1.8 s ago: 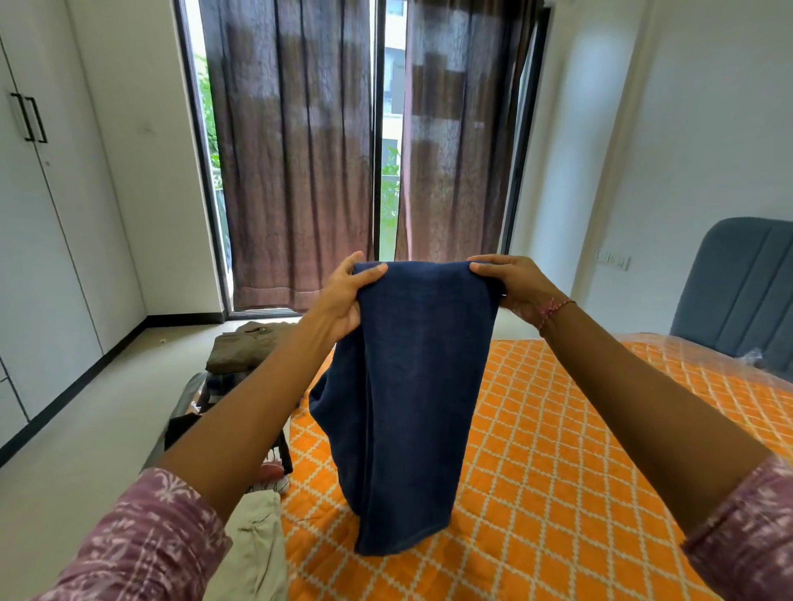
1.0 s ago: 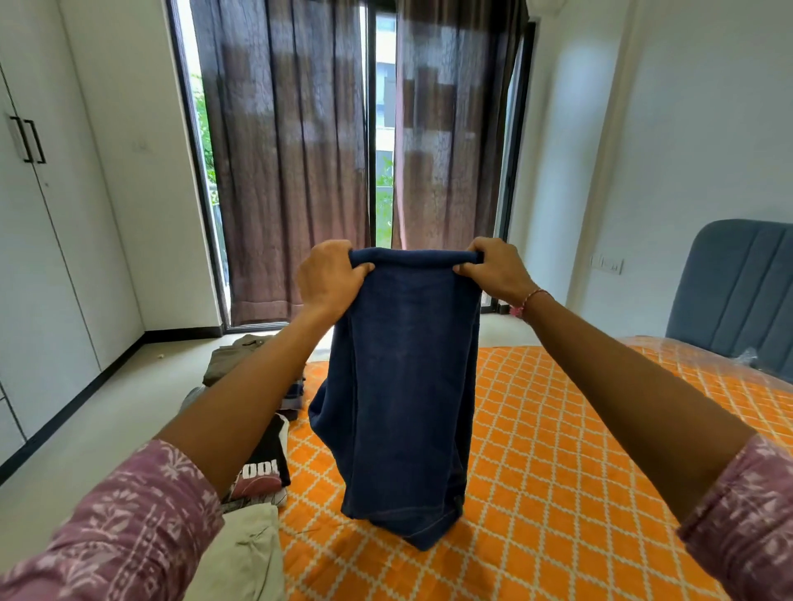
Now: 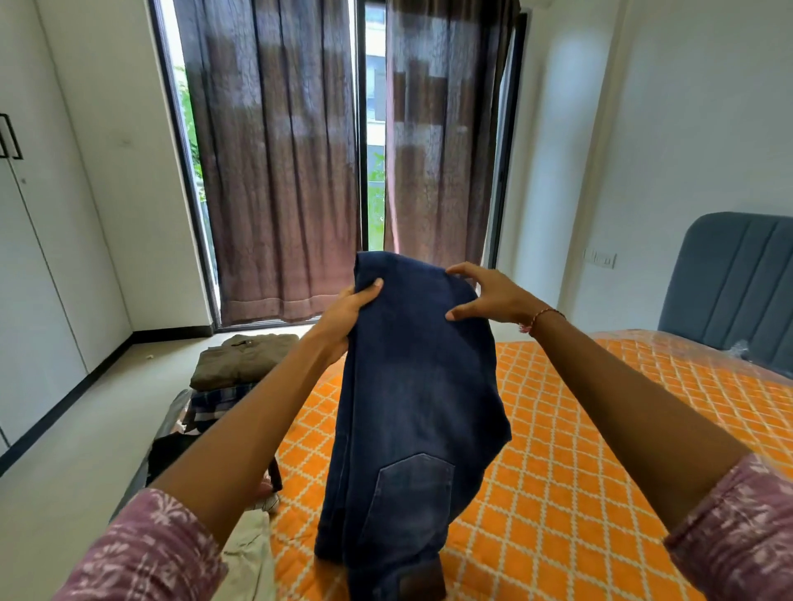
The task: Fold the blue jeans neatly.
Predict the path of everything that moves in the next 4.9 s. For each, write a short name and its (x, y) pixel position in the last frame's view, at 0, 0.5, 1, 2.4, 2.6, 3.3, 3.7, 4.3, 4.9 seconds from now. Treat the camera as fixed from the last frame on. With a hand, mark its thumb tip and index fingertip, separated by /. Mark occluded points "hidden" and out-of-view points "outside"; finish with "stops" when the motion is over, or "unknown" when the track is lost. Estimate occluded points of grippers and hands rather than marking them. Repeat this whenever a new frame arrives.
blue jeans: (415, 415) (389, 433) (382, 330) (397, 582) (404, 572) (411, 551) (403, 534) (403, 565) (398, 559)
left hand: (381, 282)/(391, 283) (343, 298)/(347, 307) (337, 252)/(340, 244) (375, 599)/(358, 557) (395, 510)/(376, 485) (390, 476)/(382, 475) (373, 452)/(371, 447) (384, 550)/(377, 525) outside
right hand: (443, 314)/(446, 272) (432, 331)/(431, 329) (426, 244)/(430, 234) (435, 550)/(438, 559) (441, 501)/(447, 508) (451, 482)/(456, 492) (428, 450)/(427, 446) (410, 524)/(424, 492) outside

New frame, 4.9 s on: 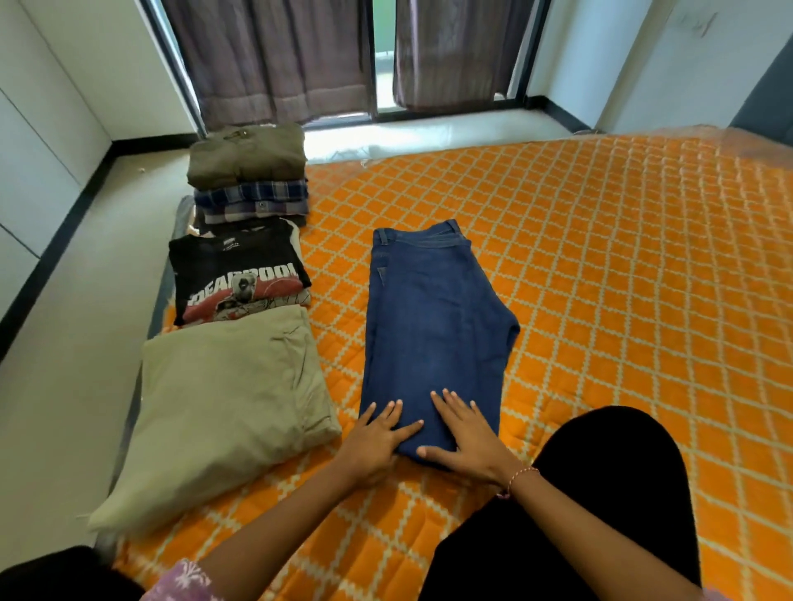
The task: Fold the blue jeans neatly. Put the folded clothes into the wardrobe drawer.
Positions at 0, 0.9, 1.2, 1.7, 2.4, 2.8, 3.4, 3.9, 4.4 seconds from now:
blue jeans: (434, 341) (450, 342) (454, 299) (450, 329) (444, 339) (307, 332) (232, 396) (318, 340) (318, 340)
left hand: (403, 437)/(418, 403) (412, 300)/(413, 292) (410, 261)/(405, 252) (405, 296)/(377, 296) (399, 313)/(392, 317) (238, 303)/(224, 305) (157, 394)/(98, 367) (6, 368)/outside outside
right hand: (416, 455)/(433, 393) (492, 344)/(484, 337) (498, 303)/(497, 282) (500, 315)/(508, 317) (478, 303)/(471, 313) (339, 290)/(339, 305) (277, 357)/(294, 332) (91, 301)/(62, 248) outside

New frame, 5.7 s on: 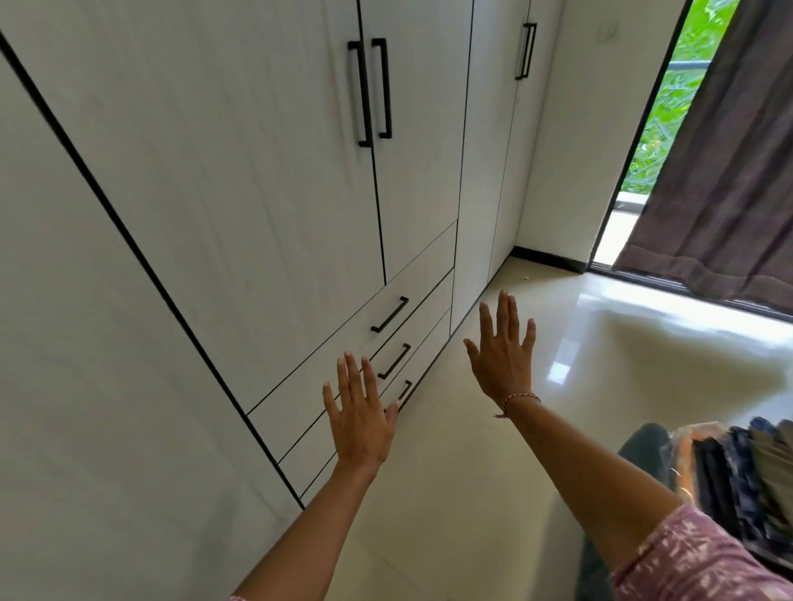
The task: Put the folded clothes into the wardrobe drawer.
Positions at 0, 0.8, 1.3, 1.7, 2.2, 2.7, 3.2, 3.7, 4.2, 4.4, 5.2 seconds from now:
white wardrobe drawer with black handle: (382, 317) (382, 317) (393, 307) (398, 309) (405, 319) (408, 333) (422, 358) (440, 337) stops
left hand: (399, 412)/(358, 359) (392, 342)/(383, 310) (400, 363)/(385, 334) (412, 352)/(398, 322) (428, 340)/(417, 300) (442, 414)/(428, 376) (499, 487)/(480, 443) (528, 496)/(510, 446) outside outside outside
right hand: (466, 341)/(486, 302) (389, 310)/(405, 288) (392, 311)/(404, 289) (397, 313)/(410, 289) (431, 321)/(449, 307) (427, 362)/(454, 333) (487, 414)/(497, 373) (518, 427)/(541, 396) outside outside outside

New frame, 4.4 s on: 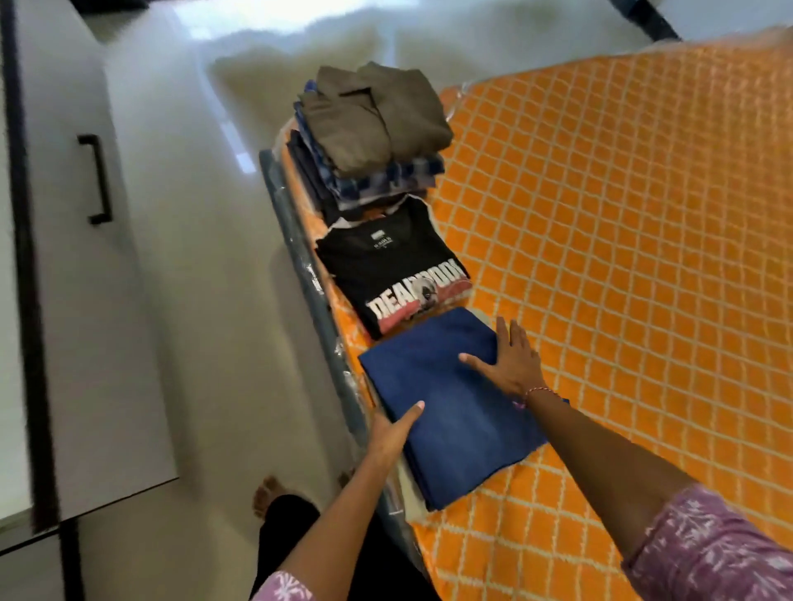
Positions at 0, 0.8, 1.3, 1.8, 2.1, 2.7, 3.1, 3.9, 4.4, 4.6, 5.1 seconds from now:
blue jeans: (452, 403) (430, 405) (159, 290) outside outside outside stops
folded beige trousers: hidden hidden (126, 470) outside outside outside stops
T-shirt stack with black Deadpool top: (396, 266) (396, 266) (396, 266) (396, 266) (396, 266) (396, 266) (396, 266) (386, 279) (392, 299) (385, 300) (277, 244)
left hand: (430, 401)/(400, 398) (389, 387)/(383, 386) (63, 290)/(95, 294) outside outside outside outside (369, 267)/(332, 280) (369, 275)/(348, 281) (361, 277)/(350, 281) (194, 212)/(189, 213)
right hand: (460, 353)/(500, 314) (460, 353)/(456, 369) (133, 155)/(218, 200) outside outside outside outside (415, 244)/(441, 219) (416, 245)/(420, 254) (408, 249)/(410, 247) (268, 173)/(273, 165)

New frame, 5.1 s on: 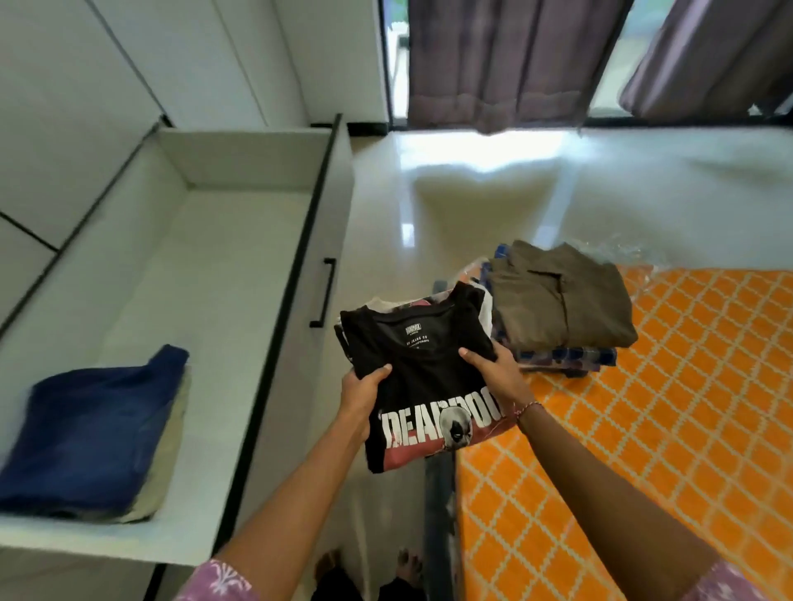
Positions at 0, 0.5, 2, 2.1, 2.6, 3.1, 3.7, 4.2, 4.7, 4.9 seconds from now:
T-shirt stack with black Deadpool top: (428, 378) (232, 298) (172, 316) stops
shirt stack with brown top: (560, 304) (560, 304) (560, 304) (560, 304) (560, 304) (546, 308) (532, 306) (499, 253) (378, 159) (326, 143)
left hand: (386, 366)/(381, 361) (156, 315)/(165, 317) (277, 235)/(249, 201) (331, 245)/(307, 205) (511, 268)/(483, 238) (504, 288)/(484, 302) (502, 276)/(491, 289) (458, 223)/(455, 242) (327, 128)/(337, 150) (265, 125)/(279, 136)
right hand: (452, 348)/(457, 337) (227, 243)/(231, 236) (300, 207)/(313, 173) (355, 205)/(374, 174) (562, 259)/(596, 233) (595, 270)/(579, 290) (568, 267)/(553, 288) (531, 194)/(528, 225) (403, 100)/(394, 120) (333, 71)/(332, 88)

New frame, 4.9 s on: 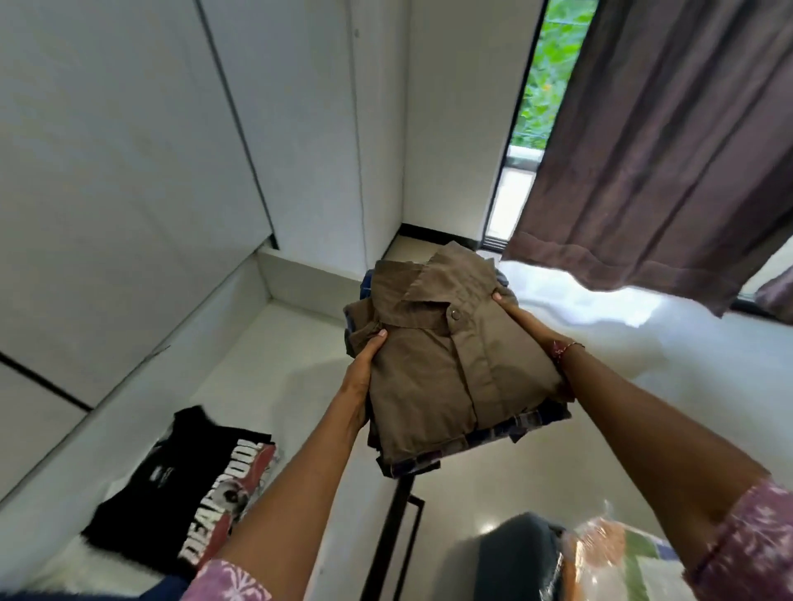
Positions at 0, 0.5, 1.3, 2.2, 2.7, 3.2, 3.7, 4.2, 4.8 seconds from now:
shirt stack with brown top: (455, 359) (316, 340) (279, 368) (235, 336) (235, 336) (235, 336) hidden hidden hidden
white wardrobe drawer with black handle: (266, 427) (266, 427) (266, 427) (266, 427) (141, 598) (79, 537) (57, 464) (37, 451) (32, 458)
left hand: (389, 332)/(400, 340) (249, 340)/(268, 342) (236, 374)/(194, 398) outside outside outside/(113, 588) outside/(25, 548) outside outside
right hand: (497, 295)/(483, 301) (313, 270)/(317, 288) (293, 296)/(306, 297) outside outside/(280, 573) (115, 591)/(175, 516) outside/(92, 454) (43, 429)/(86, 433) outside/(81, 452)

